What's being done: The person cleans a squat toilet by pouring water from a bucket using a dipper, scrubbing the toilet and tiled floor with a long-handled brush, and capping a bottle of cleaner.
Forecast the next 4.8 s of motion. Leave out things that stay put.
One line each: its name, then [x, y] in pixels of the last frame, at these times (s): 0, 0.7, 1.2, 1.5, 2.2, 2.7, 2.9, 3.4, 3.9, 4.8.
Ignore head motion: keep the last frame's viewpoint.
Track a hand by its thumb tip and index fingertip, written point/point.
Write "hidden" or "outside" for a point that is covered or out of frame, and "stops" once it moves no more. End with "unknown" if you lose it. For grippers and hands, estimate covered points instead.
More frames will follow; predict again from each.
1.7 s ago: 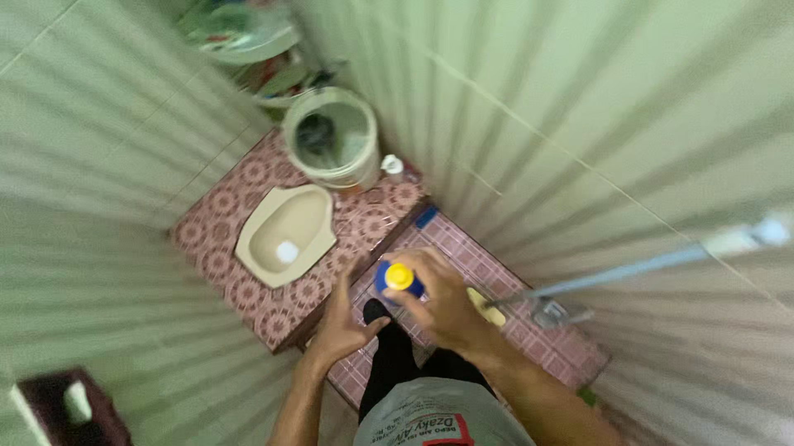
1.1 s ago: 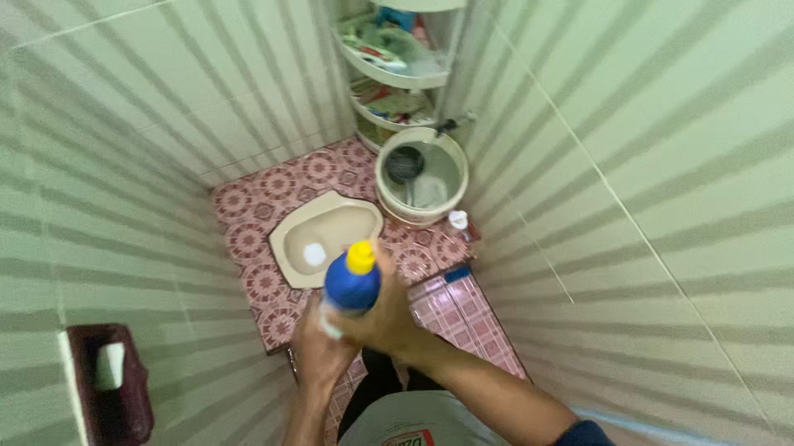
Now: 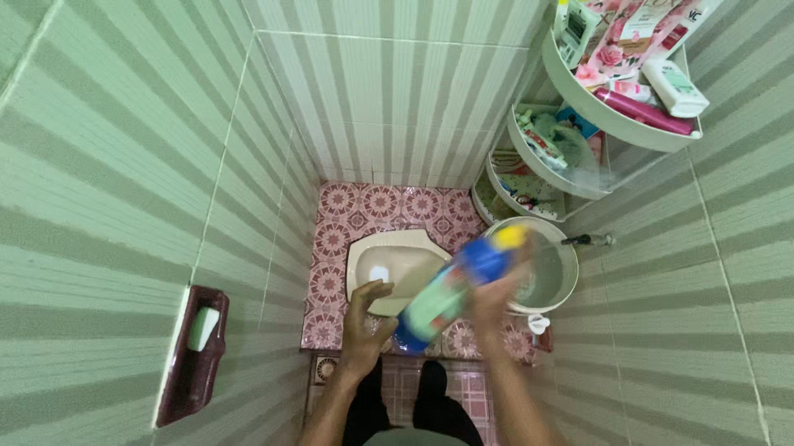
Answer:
blue cleaner bottle: [452, 291] [400, 245] [397, 279] [352, 335] [395, 283] [401, 272] [382, 288] [377, 273] [385, 277] [383, 258]
yellow bottle cap: [510, 237] [418, 216] [433, 244] [415, 295] [416, 272] [418, 258] [420, 251] [402, 231] [434, 220] [410, 253]
left hand: [401, 319]/[382, 280] [418, 273]/[401, 244] [406, 311]/[382, 272] [371, 366]/[368, 328] [424, 297]/[409, 269] [416, 270]/[410, 253] [400, 314]/[381, 274] [400, 293]/[377, 263] [405, 319]/[405, 277] [386, 309]/[404, 264]
right hand: [468, 252]/[521, 229] [387, 213]/[420, 199] [410, 237]/[436, 236] [386, 295]/[416, 291] [396, 265]/[420, 261] [389, 261]/[390, 241] [384, 270]/[385, 251] [390, 246]/[391, 222] [424, 235]/[415, 219] [403, 270]/[391, 231]

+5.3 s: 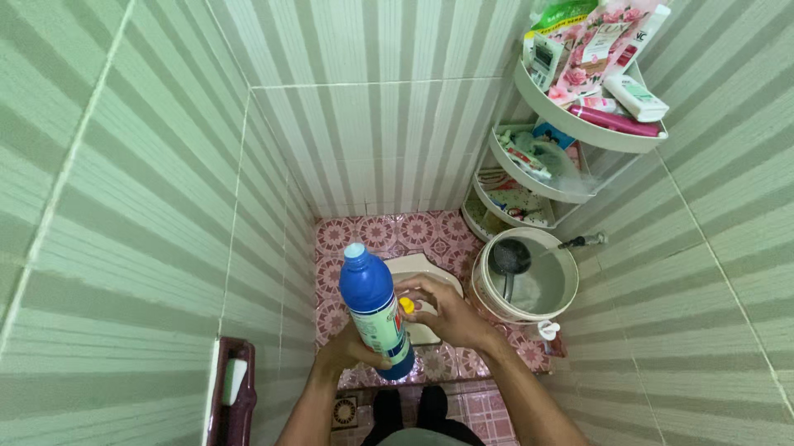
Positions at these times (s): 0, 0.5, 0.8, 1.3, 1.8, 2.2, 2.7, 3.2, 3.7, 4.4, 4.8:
blue cleaner bottle: [377, 315] [393, 292] [422, 300] [434, 309] [391, 323] [361, 371] [377, 321] [422, 307] [397, 320] [385, 319] [390, 323]
yellow bottle cap: [407, 305] [398, 296] [394, 292] [304, 358] [289, 379] [288, 370] [317, 269] [409, 250] [382, 273] [375, 281] [385, 287]
left hand: [387, 363]/[397, 313] [412, 333]/[393, 287] [424, 342]/[405, 290] [335, 370]/[317, 346] [314, 387]/[299, 366] [300, 379]/[300, 362] [325, 278]/[310, 258] [418, 262]/[410, 235] [392, 286]/[391, 257] [375, 286]/[389, 265] [384, 292]/[396, 272]
right hand: [405, 317]/[393, 287] [387, 348]/[402, 290] [401, 329]/[418, 290] [426, 302]/[425, 308] [379, 315]/[385, 319] [345, 371]/[353, 360] [367, 345]/[378, 310] [408, 334]/[428, 290] [382, 347]/[403, 302] [370, 346]/[391, 305] [371, 347]/[390, 307]

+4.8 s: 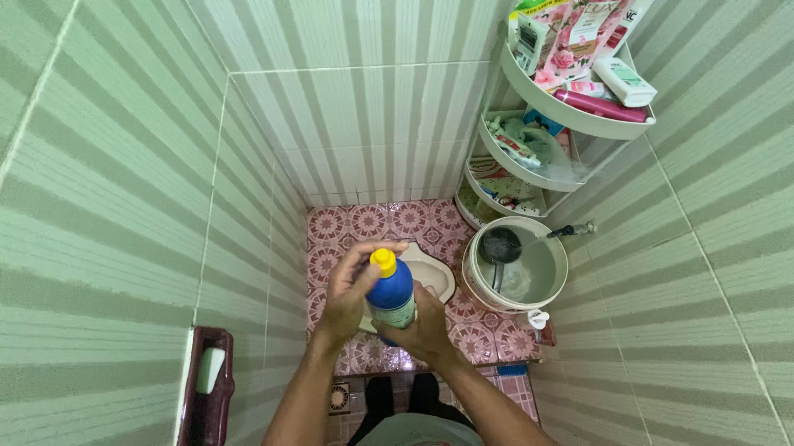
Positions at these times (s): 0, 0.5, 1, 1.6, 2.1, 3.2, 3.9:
blue cleaner bottle: [392, 300] [387, 297] [384, 298] [465, 339] [543, 389] [541, 359] [614, 374]
yellow bottle cap: [383, 261] [377, 257] [374, 257] [474, 327] [566, 400] [543, 363] [617, 371]
left hand: [381, 265]/[393, 246] [391, 265]/[381, 241] [378, 265]/[360, 241] [466, 365]/[469, 317] [521, 402]/[538, 370] [525, 397]/[533, 372] [548, 403]/[551, 379]
right hand: [373, 322]/[391, 285] [369, 319]/[389, 286] [369, 325]/[388, 284] [451, 374]/[490, 329] [554, 397]/[568, 390] [540, 365]/[552, 359] [567, 380]/[586, 371]

